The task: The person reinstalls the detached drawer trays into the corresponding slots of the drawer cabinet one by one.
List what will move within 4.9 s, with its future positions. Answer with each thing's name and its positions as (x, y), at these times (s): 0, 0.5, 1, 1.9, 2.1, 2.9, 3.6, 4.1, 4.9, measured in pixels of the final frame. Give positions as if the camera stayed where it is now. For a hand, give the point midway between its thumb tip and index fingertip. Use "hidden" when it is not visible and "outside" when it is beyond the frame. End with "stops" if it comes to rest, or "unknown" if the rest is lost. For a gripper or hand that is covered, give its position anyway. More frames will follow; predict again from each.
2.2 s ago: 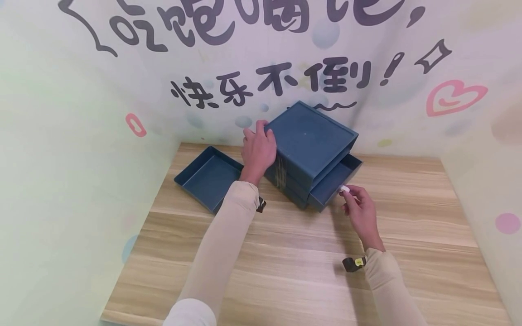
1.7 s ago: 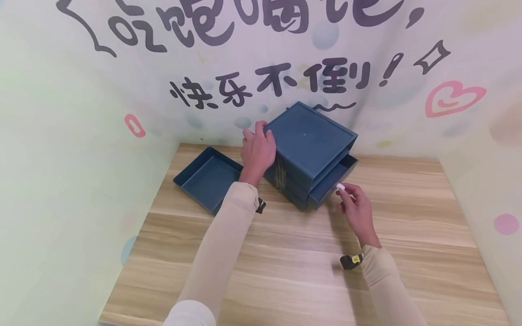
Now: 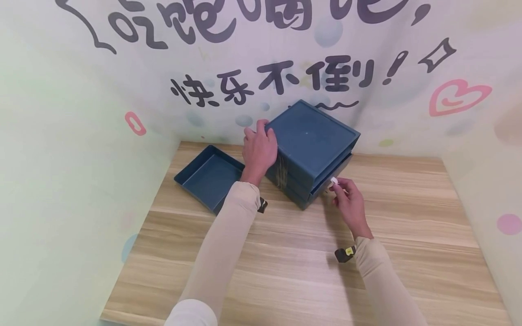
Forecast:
left hand: (268, 125) (267, 125) (267, 126) (268, 125) (268, 126) (263, 127) (234, 142) (224, 162) (241, 195)
right hand: (333, 183) (331, 183) (330, 182) (330, 182) (331, 181) (347, 180) (359, 162) (368, 142) (360, 132)

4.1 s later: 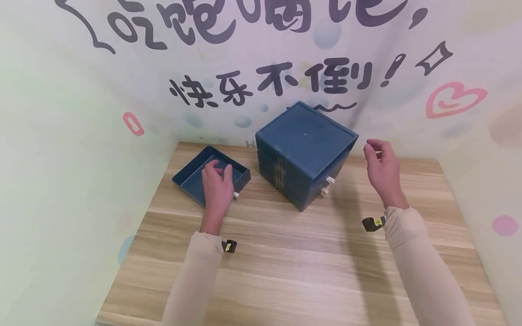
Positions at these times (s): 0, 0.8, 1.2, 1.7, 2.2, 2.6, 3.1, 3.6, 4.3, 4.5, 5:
dark blue drawer cabinet: (305, 153) (305, 153) (304, 153) (304, 153) (305, 154) (308, 155) (311, 156) (314, 156) (319, 159) stops
blue drawer tray with white handle: (209, 177) (209, 177) (211, 180) (211, 179) (212, 179) (212, 178) (215, 179) (218, 179) (223, 179) (226, 179) (228, 178)
left hand: (223, 162) (239, 196) (238, 198) (239, 197) (238, 195) (238, 194) (240, 197) (241, 200) (242, 202) stops
right hand: (366, 143) (358, 133) (354, 133) (354, 133) (356, 136) (359, 142) (362, 147) (365, 152) (369, 161) stops

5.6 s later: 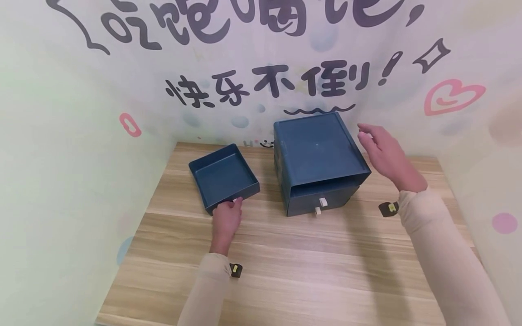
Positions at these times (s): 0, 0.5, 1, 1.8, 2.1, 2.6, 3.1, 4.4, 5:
dark blue drawer cabinet: (319, 162) (319, 161) (320, 161) (324, 164) (326, 165) (329, 166) (334, 166) stops
right hand: (357, 129) (345, 125) (343, 130) (352, 135) (356, 136) (364, 139) (372, 144) (374, 139) (373, 125)

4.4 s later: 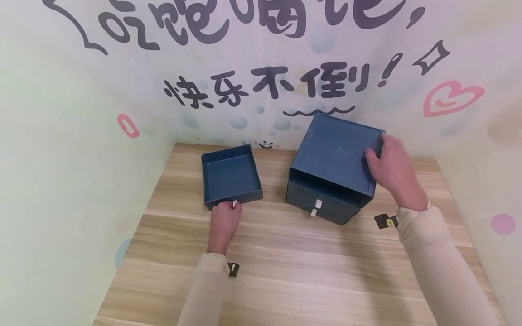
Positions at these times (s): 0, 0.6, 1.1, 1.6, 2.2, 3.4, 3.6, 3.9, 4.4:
dark blue drawer cabinet: (335, 168) (335, 167) (336, 167) (338, 168) (344, 169) (348, 167) (349, 168) stops
blue drawer tray with white handle: (232, 177) (231, 177) (231, 177) (230, 178) (237, 177) (244, 176) (246, 176) (249, 172) (258, 170)
left hand: (236, 209) (236, 207) (235, 205) (231, 207) (229, 202) (228, 197) (228, 196) (228, 193) (230, 190)
right hand: (373, 140) (372, 126) (376, 131) (382, 136) (393, 142) (405, 150) (406, 151) (408, 152) (415, 153)

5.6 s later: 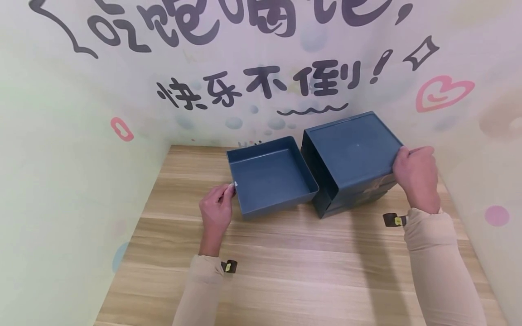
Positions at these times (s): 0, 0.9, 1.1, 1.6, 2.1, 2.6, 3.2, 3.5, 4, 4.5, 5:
blue drawer tray with white handle: (272, 177) (280, 174) (283, 175) (284, 174) (288, 174) (291, 172) (297, 173) (300, 173) (302, 172) (304, 171) (307, 170)
left hand: (232, 186) (239, 183) (240, 183) (241, 183) (246, 181) (252, 179) (261, 181) (267, 181) (273, 180) (277, 179) (285, 176)

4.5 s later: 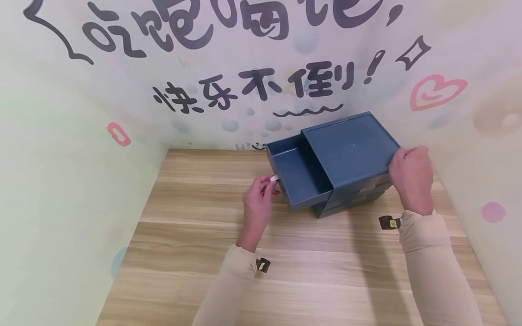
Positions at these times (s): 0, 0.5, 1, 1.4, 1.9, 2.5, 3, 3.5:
blue drawer tray with white handle: (300, 172) (303, 171) (307, 170) (309, 169) (312, 168) (314, 168) (315, 168) hidden
left hand: (274, 180) (281, 177) (290, 174) (295, 173) (301, 171) (307, 170) (309, 169) unknown

